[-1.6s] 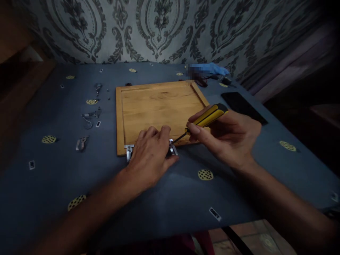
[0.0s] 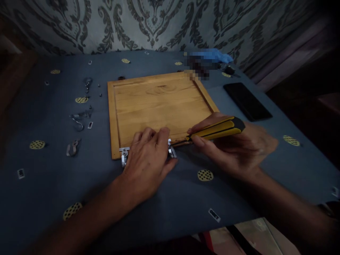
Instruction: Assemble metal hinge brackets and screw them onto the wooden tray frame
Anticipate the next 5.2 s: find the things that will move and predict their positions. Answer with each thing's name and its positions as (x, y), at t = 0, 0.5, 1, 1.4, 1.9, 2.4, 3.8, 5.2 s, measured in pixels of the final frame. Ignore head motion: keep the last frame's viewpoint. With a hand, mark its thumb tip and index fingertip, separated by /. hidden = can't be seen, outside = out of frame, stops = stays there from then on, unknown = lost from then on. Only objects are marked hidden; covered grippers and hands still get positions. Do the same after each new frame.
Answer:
yellow and black screwdriver: (210, 132) (209, 130) (197, 127) (208, 126) (210, 125) (210, 125) (206, 128) (205, 130)
left hand: (170, 156)/(172, 140) (108, 119)/(109, 117) (67, 115)/(73, 110) (89, 101)/(83, 92) (83, 101)/(77, 94) (89, 102)/(86, 95) (95, 124)/(98, 122) (169, 155)/(171, 127)
right hand: (188, 136)/(188, 139) (187, 130)/(191, 138) (188, 136)/(187, 126) (197, 127)/(193, 133) (203, 131)/(197, 136) (204, 132)/(196, 134) (191, 129)/(200, 143) (191, 133)/(203, 145)

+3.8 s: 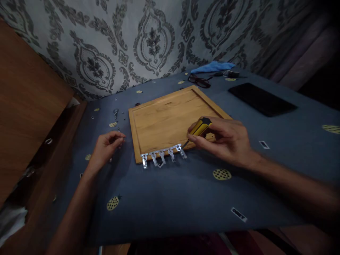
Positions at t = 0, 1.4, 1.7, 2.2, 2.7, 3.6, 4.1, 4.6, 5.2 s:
yellow and black screwdriver: (198, 130) (197, 131) (197, 131) (210, 106) (199, 119) stops
small metal screw: (119, 130) hidden hidden hidden hidden (179, 136) (179, 134) (177, 136) (177, 136)
left hand: (123, 139)/(125, 138) (182, 159)/(178, 135) (183, 158)/(177, 134) (182, 158)/(177, 138) (182, 159)/(177, 138) (182, 158)/(178, 140) stops
right hand: (186, 132)/(197, 142) (186, 135)/(200, 143) (185, 136)/(199, 143) (199, 107)/(202, 109) (186, 137)/(192, 138) (181, 139)/(179, 142) (180, 139)/(182, 140) (176, 152)/(182, 151) (177, 152)/(184, 151)

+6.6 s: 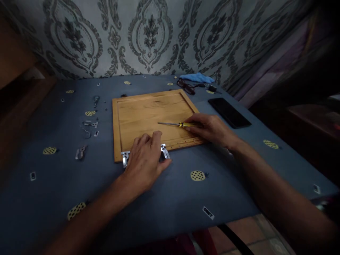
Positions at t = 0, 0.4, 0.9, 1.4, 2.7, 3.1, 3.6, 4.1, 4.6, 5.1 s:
yellow and black screwdriver: (182, 125) (193, 119) (202, 113) (195, 121) (173, 128) (177, 126) (179, 130) (182, 130) stops
right hand: (184, 127)/(183, 126) (184, 125)/(190, 117) (204, 103)/(197, 118) (193, 114)/(190, 124) (159, 130)/(168, 136) (173, 125)/(165, 122) (174, 131)/(167, 118) (176, 133)/(173, 127) (169, 136)/(174, 131) (169, 136)/(173, 135)

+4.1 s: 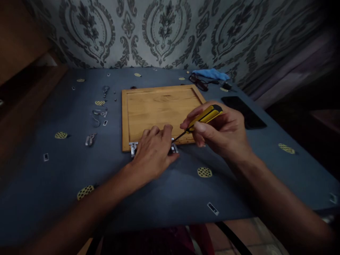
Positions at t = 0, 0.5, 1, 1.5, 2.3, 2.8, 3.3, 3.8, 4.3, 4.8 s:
yellow and black screwdriver: (200, 120) (201, 122) (201, 122) (200, 121) (204, 118) (200, 119) (199, 124) (199, 123) (197, 121) (191, 121)
right hand: (193, 124)/(189, 118) (185, 127)/(189, 123) (184, 127)/(187, 126) (185, 127)/(187, 124) (194, 116)/(196, 122) (188, 119)/(192, 122) (188, 127)/(187, 126) (188, 128)/(187, 124) (186, 128)/(187, 125) (179, 131)/(176, 122)

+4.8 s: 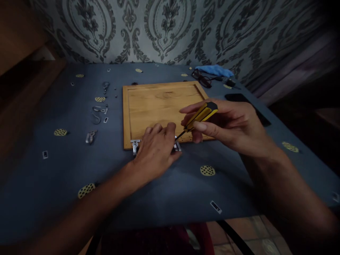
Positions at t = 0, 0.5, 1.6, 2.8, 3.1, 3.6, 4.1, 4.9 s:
yellow and black screwdriver: (198, 118) (212, 111) (207, 117) (199, 117) (202, 120) (216, 110) (206, 116) (203, 119)
right hand: (185, 129)/(182, 119) (201, 112)/(201, 114) (185, 124)/(196, 124) (182, 129)/(187, 123) (189, 133)/(191, 127) (203, 108)/(205, 111) (185, 121)/(197, 120) (188, 121)/(194, 122)

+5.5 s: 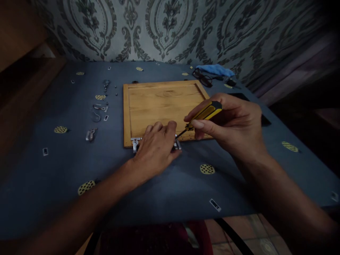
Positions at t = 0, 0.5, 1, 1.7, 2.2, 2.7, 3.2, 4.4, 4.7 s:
right hand: (185, 122)/(196, 122) (184, 127)/(190, 122) (182, 122)/(198, 120) (185, 119)/(201, 120) (195, 122)/(194, 117) (189, 122)/(187, 115) (184, 119)/(199, 118) (192, 123)/(190, 118) (184, 126)/(201, 125)

